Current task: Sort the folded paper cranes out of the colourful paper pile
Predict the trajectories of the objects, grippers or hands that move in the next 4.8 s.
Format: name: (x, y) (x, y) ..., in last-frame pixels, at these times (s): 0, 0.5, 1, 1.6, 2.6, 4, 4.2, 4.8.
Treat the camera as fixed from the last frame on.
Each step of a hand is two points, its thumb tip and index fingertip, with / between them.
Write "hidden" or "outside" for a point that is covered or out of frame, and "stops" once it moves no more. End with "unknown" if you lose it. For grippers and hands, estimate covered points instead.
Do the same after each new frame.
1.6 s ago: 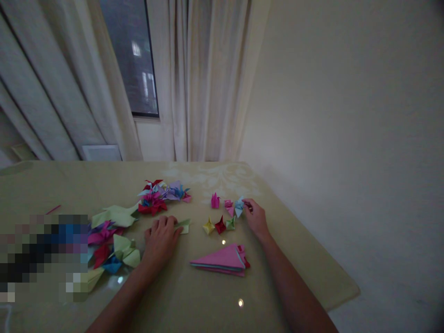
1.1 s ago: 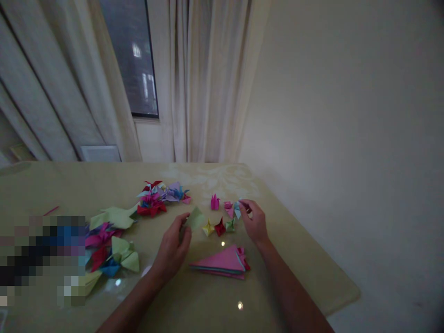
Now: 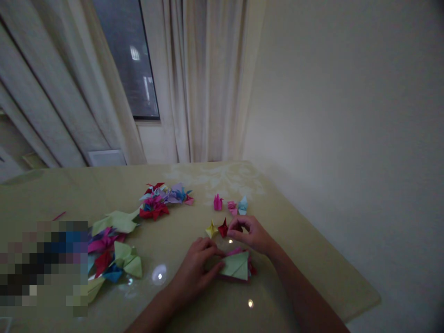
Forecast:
pink origami star: (189, 201) (190, 201) (209, 210) (224, 224) (214, 244) stops
blue paper crane: (182, 195) (182, 195) (182, 195) (182, 195) (195, 194) (214, 212) (214, 211) (214, 208)
left hand: (222, 263)/(225, 259) (190, 204)/(190, 204) (207, 213)/(206, 216) (220, 213)/(221, 215) (191, 200)/(190, 197) (210, 221)/(221, 209) (209, 221)/(221, 209) (205, 215)/(217, 202)
right hand: (226, 234)/(228, 236) (223, 229)/(225, 235) (221, 227)/(224, 235) (230, 219)/(231, 225) (220, 234)/(221, 238) (223, 225)/(224, 234) stops

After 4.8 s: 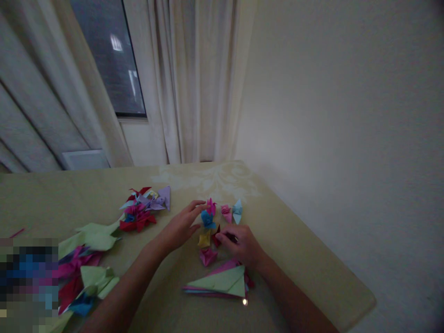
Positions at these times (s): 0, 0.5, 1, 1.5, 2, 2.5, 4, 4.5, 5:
purple paper crane: (157, 203) (171, 204) (188, 206) (218, 223) (219, 222) (220, 216) (230, 189) (229, 196) (229, 198)
purple paper crane: hidden hidden hidden (171, 208) (171, 208) (171, 208) (176, 217) (178, 211) (196, 202)
left hand: (197, 223)/(210, 207) (155, 211)/(156, 212) (189, 197)/(189, 200) (216, 216)/(217, 220) (218, 220)/(215, 225) (221, 224)/(218, 211) (170, 217)/(173, 216) (172, 209)/(176, 211) (192, 203)/(190, 202)
right hand: (216, 235)/(218, 243) (217, 235)/(218, 244) (216, 234)/(216, 239) (225, 231)/(222, 221) (226, 226)/(223, 227) (234, 218)/(229, 220) (235, 185)/(231, 187) (235, 192)/(229, 192) (229, 187)/(223, 184)

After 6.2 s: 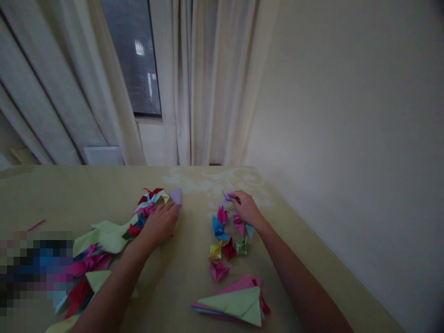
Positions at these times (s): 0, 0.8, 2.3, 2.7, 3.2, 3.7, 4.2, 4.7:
purple paper plane: (176, 197) (190, 200) (222, 199) (235, 273) (238, 268) (241, 269) (240, 310) (241, 293)
left hand: (171, 215)/(176, 206) (175, 219)/(178, 220) (209, 225)/(207, 238) (207, 284)/(218, 288) (219, 297)/(224, 294) (216, 293)/(225, 286) (213, 293)/(228, 283) (219, 290)/(223, 280)
right hand: (232, 199)/(227, 198) (235, 204)/(227, 201) (219, 221)/(209, 203) (241, 260)/(233, 257) (231, 268)/(230, 264) (237, 263)/(229, 243) (226, 301)/(219, 264) (251, 244)/(240, 251)

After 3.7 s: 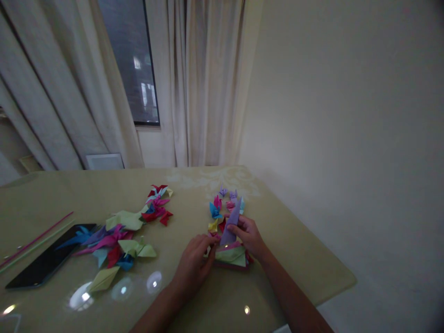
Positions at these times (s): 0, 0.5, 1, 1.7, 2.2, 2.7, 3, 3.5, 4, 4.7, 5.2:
purple paper plane: (230, 229) (230, 253) (231, 247) (231, 258) stops
red origami star: (166, 217) (166, 217) (166, 217) (166, 213) (200, 221) (216, 233) (231, 212) (222, 221) (223, 228) stops
left hand: (213, 247)/(220, 242) (212, 246)/(222, 239) (216, 247)/(219, 243) (171, 223)/(172, 216) (197, 228)/(197, 227) (214, 241)/(216, 235) (223, 264)/(227, 253) (200, 236)/(202, 230) (164, 222)/(164, 214) (164, 221)/(167, 218) (168, 216)/(172, 207)
right hand: (228, 225)/(223, 217) (220, 250)/(216, 231) (237, 213)/(230, 222) (241, 211)/(232, 216) (225, 229)/(223, 219) (224, 237)/(223, 237) (237, 216)/(238, 220) (232, 220)/(232, 225) stops

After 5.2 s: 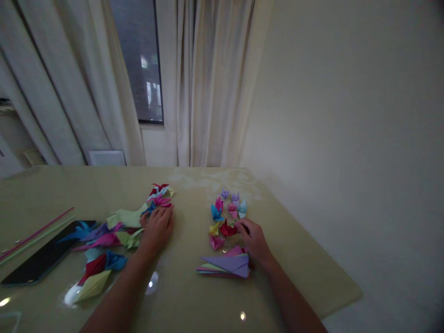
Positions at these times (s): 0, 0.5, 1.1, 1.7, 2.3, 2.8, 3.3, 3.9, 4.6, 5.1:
red origami star: hidden (171, 209) (200, 224) (227, 220) (247, 217) (248, 227) (241, 236) stops
magenta origami star: (164, 209) (164, 209) (164, 209) (164, 209) (169, 211) (181, 213) (207, 240) stops
blue origami star: (150, 208) (150, 208) (150, 208) (150, 208) (150, 208) (150, 208) (150, 208) (191, 224) (197, 236) (197, 236)
pink paper crane: (162, 202) (162, 202) (162, 202) (162, 202) (162, 202) (162, 202) (162, 202) (162, 202) (169, 207) (228, 217)
left hand: (169, 217)/(173, 207) (176, 217)/(182, 214) (198, 234)/(205, 230) (212, 249)/(224, 246) (173, 220)/(174, 212) (180, 217)/(178, 217) (177, 218)/(177, 215) (186, 223)/(190, 224) (165, 203)/(167, 205) (225, 213)/(224, 213)
right hand: (236, 223)/(235, 230) (235, 225)/(233, 232) (233, 226)/(231, 231) (220, 242)/(216, 242) (251, 221)/(250, 222) (247, 230)/(244, 229) (242, 229)/(243, 234) (241, 227)/(243, 234) (240, 224)/(242, 232) (235, 225)/(233, 214)

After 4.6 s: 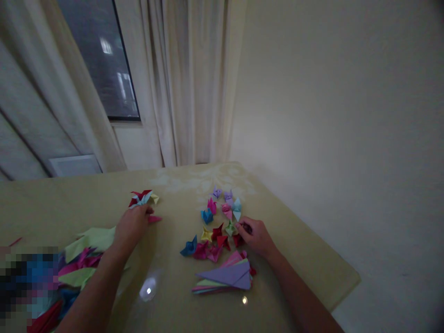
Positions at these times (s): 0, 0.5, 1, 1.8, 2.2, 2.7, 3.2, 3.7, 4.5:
pink paper crane: (153, 218) (220, 226) (228, 233) (246, 213) (253, 209) (249, 213) stops
light blue paper crane: (142, 200) (142, 200) (142, 200) (142, 200) (150, 200) (174, 196) (184, 201) (196, 207) (198, 209)
left hand: (147, 214)/(150, 216) (217, 219)/(217, 220) (223, 230)/(226, 230) (158, 211)/(155, 198) (151, 207)/(151, 198) (176, 195)/(176, 184) (185, 202)/(183, 200) (195, 204)/(196, 201) (165, 205)/(171, 202)
right hand: (235, 226)/(238, 234) (230, 230)/(227, 217) (235, 228)/(230, 218) (247, 212)/(246, 211) (256, 208)/(254, 206) (255, 211)/(251, 209) (256, 210)/(254, 206) (254, 207)/(252, 205) (255, 207)/(253, 203)

